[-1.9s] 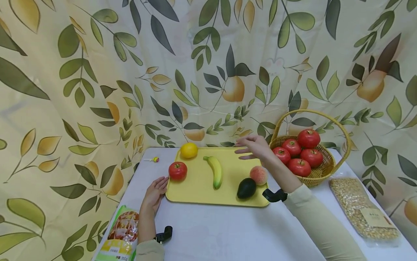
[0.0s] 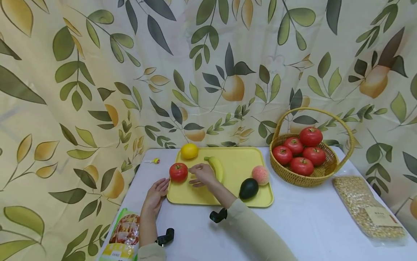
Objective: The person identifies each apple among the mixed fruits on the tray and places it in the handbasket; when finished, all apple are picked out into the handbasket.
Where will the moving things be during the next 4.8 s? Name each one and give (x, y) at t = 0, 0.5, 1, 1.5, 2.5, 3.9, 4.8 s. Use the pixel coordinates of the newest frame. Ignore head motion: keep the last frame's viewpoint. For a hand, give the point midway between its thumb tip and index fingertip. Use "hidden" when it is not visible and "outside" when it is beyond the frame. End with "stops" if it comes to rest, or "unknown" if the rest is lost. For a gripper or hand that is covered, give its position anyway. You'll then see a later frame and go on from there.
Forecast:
red apple: (179, 172) (179, 172) (179, 172) (178, 173) (178, 179) (188, 172) (202, 164)
right hand: (198, 169) (194, 166) (193, 165) (191, 165) (188, 172) (200, 165) (214, 156)

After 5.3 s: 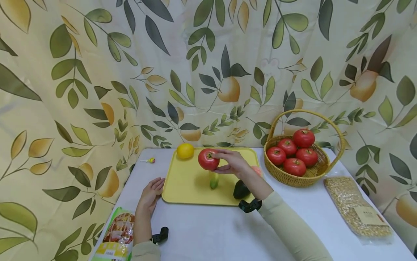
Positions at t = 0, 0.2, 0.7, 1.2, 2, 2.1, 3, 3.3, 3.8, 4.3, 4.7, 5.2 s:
red apple: (208, 159) (212, 158) (223, 154) (234, 149) (254, 145) (256, 145) (277, 144) (285, 144) (292, 144) (295, 145) (295, 148) (295, 150)
right hand: (221, 153) (225, 151) (235, 148) (247, 144) (267, 140) (270, 139) (291, 138) (299, 137) (306, 138) (310, 140) (308, 144) (311, 145)

